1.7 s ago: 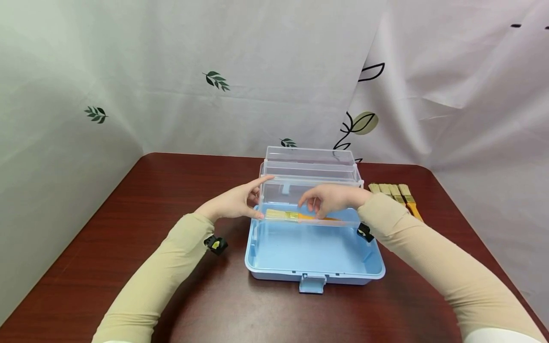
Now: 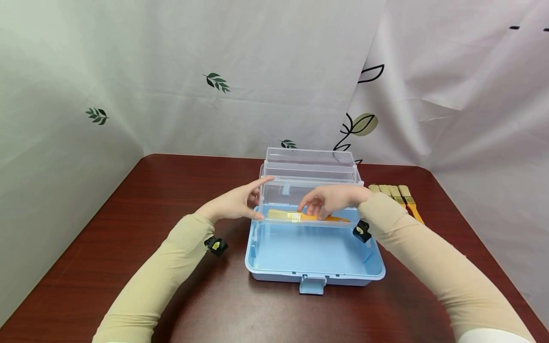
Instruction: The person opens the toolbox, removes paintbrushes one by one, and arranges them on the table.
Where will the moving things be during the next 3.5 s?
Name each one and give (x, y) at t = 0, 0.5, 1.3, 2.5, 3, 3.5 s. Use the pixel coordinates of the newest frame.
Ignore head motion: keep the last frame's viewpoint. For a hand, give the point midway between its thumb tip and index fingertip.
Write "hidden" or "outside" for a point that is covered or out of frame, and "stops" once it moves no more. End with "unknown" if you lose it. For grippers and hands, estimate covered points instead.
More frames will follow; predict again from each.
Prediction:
paintbrush with orange handle: (307, 217) (307, 215) (310, 202) (329, 200) (341, 205) hidden
right hand: (307, 218) (305, 217) (308, 203) (327, 200) (339, 205) unknown

